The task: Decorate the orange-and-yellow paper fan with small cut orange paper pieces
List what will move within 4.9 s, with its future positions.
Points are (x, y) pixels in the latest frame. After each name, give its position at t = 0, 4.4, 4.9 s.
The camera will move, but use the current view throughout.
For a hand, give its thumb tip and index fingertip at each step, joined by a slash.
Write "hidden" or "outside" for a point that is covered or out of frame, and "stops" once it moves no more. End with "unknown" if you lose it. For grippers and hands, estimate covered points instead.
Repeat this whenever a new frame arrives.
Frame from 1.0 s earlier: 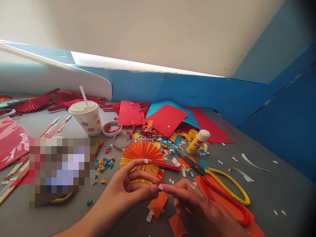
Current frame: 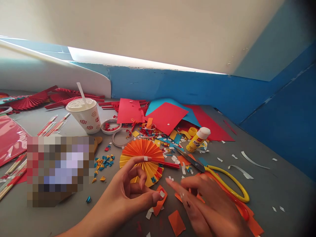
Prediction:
left hand: (165, 191)/(152, 162) outside unknown

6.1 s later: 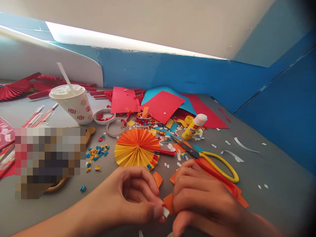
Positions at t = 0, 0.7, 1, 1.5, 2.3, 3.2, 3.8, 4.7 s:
tiny red folded paper piece: (163, 207) (162, 185) (161, 187) (160, 184) (161, 189) (158, 176) stops
left hand: (165, 226)/(155, 197) (164, 185)/(160, 193) (167, 196)/(162, 201) (164, 186)/(164, 200) (167, 191)/(166, 202) (162, 180)/(160, 189) (162, 180)/(158, 191) (159, 176)/(155, 187)
right hand: (173, 224)/(178, 221) (173, 188)/(167, 193) (175, 188)/(165, 188) (183, 199)/(164, 184) (179, 191)/(161, 185) (185, 195)/(175, 185) (210, 211)/(183, 183) (191, 196)/(176, 178)

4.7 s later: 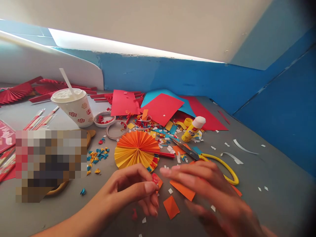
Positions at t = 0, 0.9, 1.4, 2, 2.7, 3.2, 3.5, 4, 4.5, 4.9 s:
tiny red folded paper piece: (155, 178) (171, 209) (164, 195) (157, 181) (158, 189) (158, 189) (156, 179) (154, 171) (153, 170) (156, 176)
left hand: (158, 179)/(154, 190) (171, 211)/(169, 224) (167, 192)/(166, 207) (161, 183)/(158, 194) (161, 194)/(160, 203) (160, 196)/(159, 205) (157, 183)/(158, 192) (153, 174)/(156, 181) (153, 174)/(156, 179) (155, 179)/(158, 187)
right hand: (190, 198)/(175, 181) (171, 192)/(171, 206) unknown

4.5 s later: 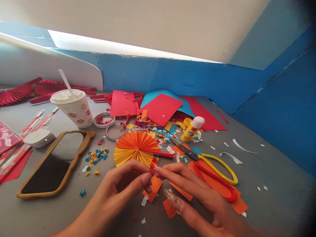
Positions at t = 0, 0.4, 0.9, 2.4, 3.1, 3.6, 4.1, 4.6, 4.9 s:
orange-and-yellow paper fan: (136, 149) (136, 149) (136, 149) (136, 149) (139, 151) (142, 153) (142, 155) stops
tiny red folded paper piece: (152, 170) (155, 176) (160, 187) (159, 182) (158, 174) (158, 170) (156, 162) (155, 165) (154, 166)
left hand: (152, 174)/(155, 179) (154, 179)/(157, 187) (149, 190)/(159, 194) (159, 183)/(160, 192) (138, 170)/(146, 167) (149, 166)/(147, 166) (153, 161)/(153, 157) (150, 166)/(151, 164) (153, 165)/(152, 165)
right hand: (177, 197)/(157, 175) (185, 189)/(164, 168) (179, 193)/(163, 192) (174, 191)/(163, 179) (171, 184)/(162, 177) (168, 177)/(159, 173) (169, 166)/(158, 167) (164, 172)/(155, 170) (162, 172)/(154, 173)

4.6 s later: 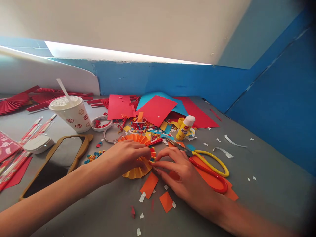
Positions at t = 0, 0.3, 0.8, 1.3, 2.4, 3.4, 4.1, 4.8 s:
left hand: (147, 164)/(147, 162) (149, 164)/(148, 164) (149, 164)/(149, 167) (150, 163)/(149, 168) (148, 165)/(149, 166) (145, 162)/(144, 161) (118, 175)/(126, 179) (91, 180)/(96, 171)
right hand: (159, 169)/(151, 168) (158, 170)/(150, 171) (158, 170)/(151, 173) (158, 171)/(151, 174) (157, 170)/(152, 170) (155, 173)/(153, 164) (142, 212)/(132, 203) (142, 230)/(129, 223)

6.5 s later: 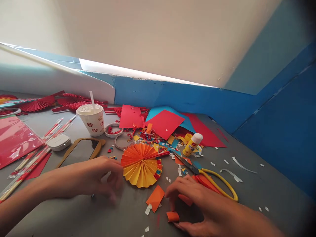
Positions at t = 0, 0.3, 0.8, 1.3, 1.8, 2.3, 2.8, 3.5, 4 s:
small orange paper square: (173, 217) (170, 221) (161, 210) (158, 211) (160, 225) (161, 226) (155, 204) hidden hidden
right hand: (182, 225)/(169, 208) (174, 224)/(162, 211) (164, 223)/(160, 192) (166, 219)/(164, 193) (159, 210)/(163, 228) (160, 210)/(164, 228) (167, 211)/(156, 209) (173, 216)/(153, 210) (173, 223)/(157, 213)

